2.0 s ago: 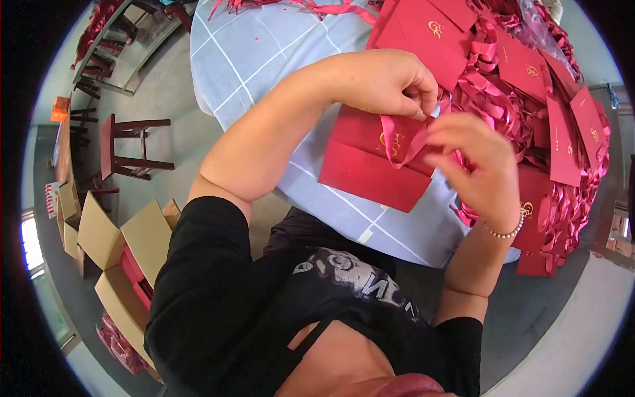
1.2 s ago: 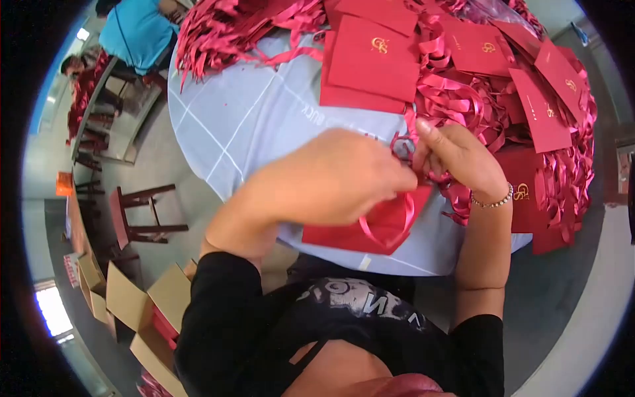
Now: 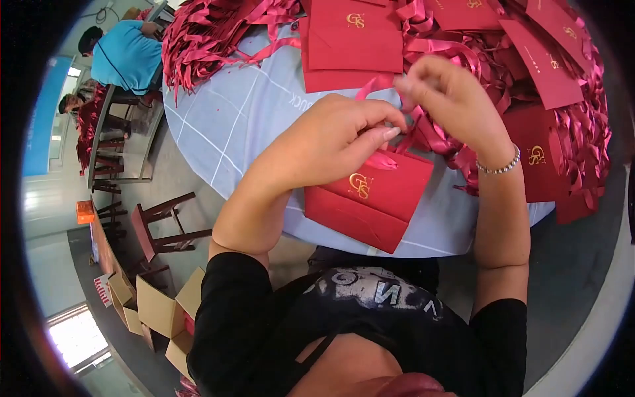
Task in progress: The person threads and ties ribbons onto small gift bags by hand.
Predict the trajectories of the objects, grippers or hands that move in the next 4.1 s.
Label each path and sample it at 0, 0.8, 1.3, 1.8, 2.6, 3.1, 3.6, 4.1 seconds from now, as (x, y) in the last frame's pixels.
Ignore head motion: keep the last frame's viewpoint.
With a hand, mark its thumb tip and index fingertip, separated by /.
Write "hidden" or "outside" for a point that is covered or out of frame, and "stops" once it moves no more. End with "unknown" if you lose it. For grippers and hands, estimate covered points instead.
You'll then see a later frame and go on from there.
red gift bag with gold logo: (367, 197) (345, 199) (337, 201) (346, 181) (360, 173) (366, 166) (381, 160) (233, 83)
pink satin ribbon: (381, 159) (346, 159) (338, 162) (345, 135) (365, 143) (377, 135) (381, 119) (350, 112)
left hand: (385, 134)/(398, 128) (360, 133)/(362, 138) (358, 127)/(356, 137) (347, 131)/(360, 131) (353, 137)/(362, 125) (363, 132)/(370, 124) (373, 120)/(371, 123) (276, 38)/(292, 21)
right hand: (398, 83)/(396, 83) (367, 163)/(364, 145) (354, 170)/(352, 156) (362, 148)/(363, 142) (387, 108)/(406, 125) (406, 75)/(412, 87) (419, 57)/(420, 75) (390, 83)/(388, 96)

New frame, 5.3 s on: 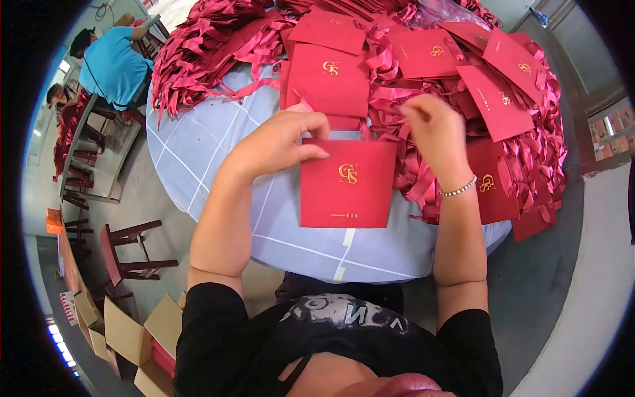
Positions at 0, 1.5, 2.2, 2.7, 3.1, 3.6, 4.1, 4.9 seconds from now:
red gift bag with gold logo: (346, 184) (339, 181) (337, 183) (332, 187) (333, 191) (338, 188) (353, 197) (372, 212)
pink satin ribbon: hidden (352, 155) (353, 133) (373, 136) (368, 137) (366, 130) (361, 172) (387, 194)
left hand: (320, 157)/(318, 141) (319, 162)/(323, 134) (322, 160)/(326, 136) (323, 151)/(327, 134) (327, 157)/(334, 140) (328, 157)/(335, 136) (345, 167)/(344, 150) (354, 184)/(366, 176)
right hand: (406, 109)/(409, 105) (347, 146)/(345, 137) (335, 149)/(338, 144) (335, 160)/(334, 152) (341, 158)/(340, 150) (342, 156)/(346, 152) (363, 149)/(365, 150) (367, 165)/(370, 170)

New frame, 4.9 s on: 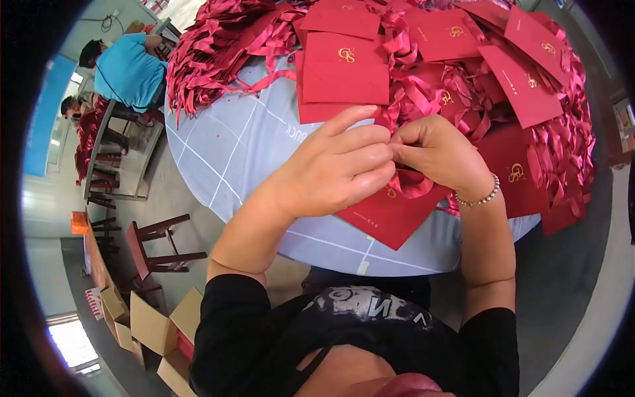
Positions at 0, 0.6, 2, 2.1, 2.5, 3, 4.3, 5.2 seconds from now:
red gift bag with gold logo: (394, 206) (392, 197) (367, 188) (367, 190) (356, 181) (356, 179) (360, 187) (372, 217)
pink satin ribbon: (410, 187) (389, 134) (401, 167) (399, 178) (374, 170) (371, 169) (370, 164) (394, 205)
left hand: (375, 176)/(387, 168) (365, 168)/(373, 152) (361, 143)/(362, 135) (364, 150)/(362, 142) (348, 145)/(349, 138) (349, 145)/(352, 130) (358, 147)/(352, 135) (379, 187)/(376, 182)
right hand: (388, 155)/(392, 161) (406, 94)/(410, 98) (455, 179)/(449, 167) (447, 182)/(439, 176) (428, 163)/(394, 118) (384, 137)/(381, 131) (373, 139)/(384, 143) (396, 169)/(399, 167)

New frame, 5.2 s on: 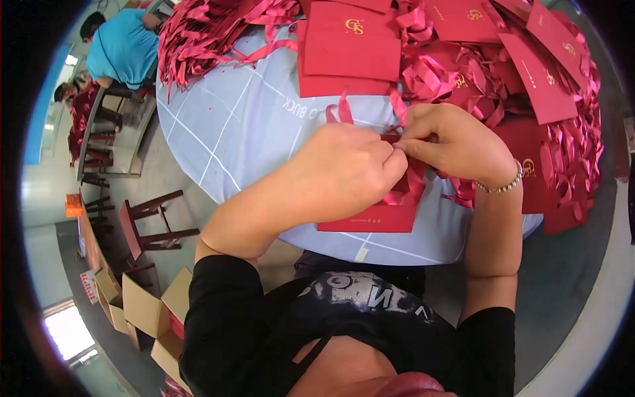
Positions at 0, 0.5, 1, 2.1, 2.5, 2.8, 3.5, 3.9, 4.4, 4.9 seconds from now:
red gift bag with gold logo: (377, 203) (379, 204) (370, 202) (396, 216) (383, 210) (376, 197) (509, 40) (548, 59) (490, 42) (514, 24)
pink satin ribbon: (339, 109) (360, 116) hidden (347, 130) hidden hidden hidden hidden hidden hidden
pink satin ribbon: (402, 193) (395, 214) (371, 193) (404, 194) (398, 120) (392, 130) (545, 17) (580, 62) (528, 36) (546, 24)
left hand: (387, 171)/(384, 165) (385, 182)/(387, 170) (372, 174)/(374, 160) (376, 206)/(395, 194) (386, 182)/(389, 176) (388, 142)/(382, 146) (355, 71)/(339, 27) (356, 98)/(335, 36) (343, 86)/(326, 32) (340, 81)/(322, 32)
right hand: (406, 152)/(409, 151) (411, 178)/(405, 172) (407, 95)/(399, 103) (368, 103)/(359, 140) (391, 79)/(388, 92) (401, 71)/(399, 77) (564, 71)/(556, 67) (560, 81)/(597, 99) (473, 88)/(517, 46) (503, 62)/(539, 43)

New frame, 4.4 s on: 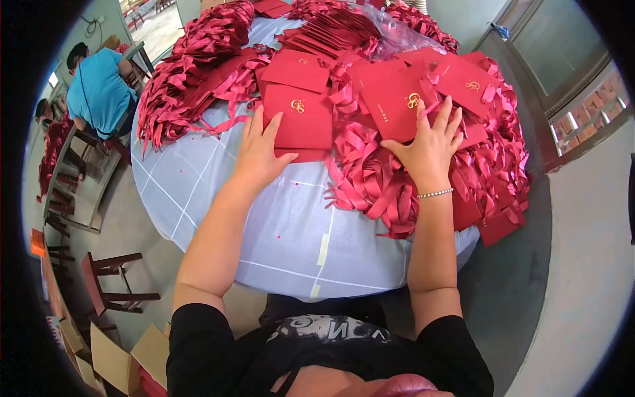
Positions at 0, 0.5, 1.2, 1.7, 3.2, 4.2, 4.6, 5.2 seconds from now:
red gift bag with gold logo: (401, 103) (424, 82) (421, 76) stops
red gift bag with gold logo: (298, 117) (300, 117) (302, 143) (299, 144) (298, 142) (317, 190) (316, 193) (315, 186)
pink satin ribbon: (431, 89) (451, 72) (445, 64) stops
pink satin ribbon: hidden hidden hidden hidden (349, 195) (328, 151) (323, 154) (308, 156)
left hand: (289, 156)/(277, 112) (287, 152)/(273, 113) (284, 161)/(269, 147) (279, 142)/(266, 111) (263, 123)/(255, 127) (294, 182)/(300, 154) (295, 180)/(298, 151) (289, 174)/(290, 150)
right hand: (389, 144)/(421, 101) (414, 116)/(444, 91) (315, 166)/(313, 133) (316, 176)/(302, 145) (352, 153)/(349, 148) (319, 157)/(314, 145) (317, 158)/(318, 155) (309, 162)/(303, 151)

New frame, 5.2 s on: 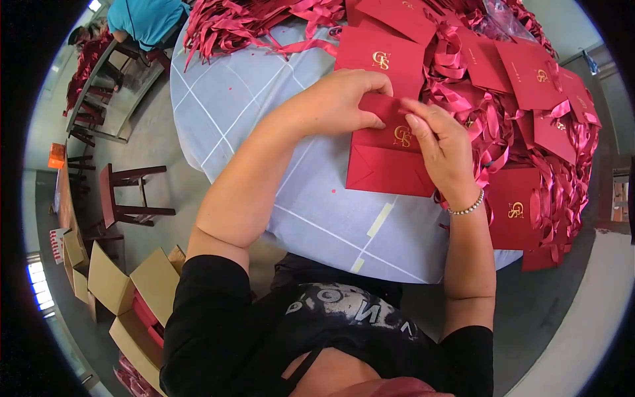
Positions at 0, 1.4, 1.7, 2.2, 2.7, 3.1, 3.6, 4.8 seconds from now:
red gift bag with gold logo: (393, 147) (388, 158) (389, 156) (392, 160) (391, 163) (393, 168) (401, 192) (403, 201)
pink satin ribbon: (409, 113) (402, 128) (415, 130) (407, 131) (416, 133) (424, 133) (447, 184) (440, 194)
left hand: (374, 125)/(383, 97) (381, 123)/(390, 100) (381, 123)/(390, 101) (380, 123)/(389, 106) (385, 127)/(394, 107) (391, 137)/(396, 113) (408, 159)/(409, 152) (416, 168)/(427, 163)
right hand: (408, 120)/(403, 104) (391, 120)/(400, 122) (398, 120)/(405, 122) (394, 122)/(402, 122) (402, 124)/(408, 122) (407, 118)/(413, 113) (429, 147)/(425, 150) (419, 145)/(416, 153)

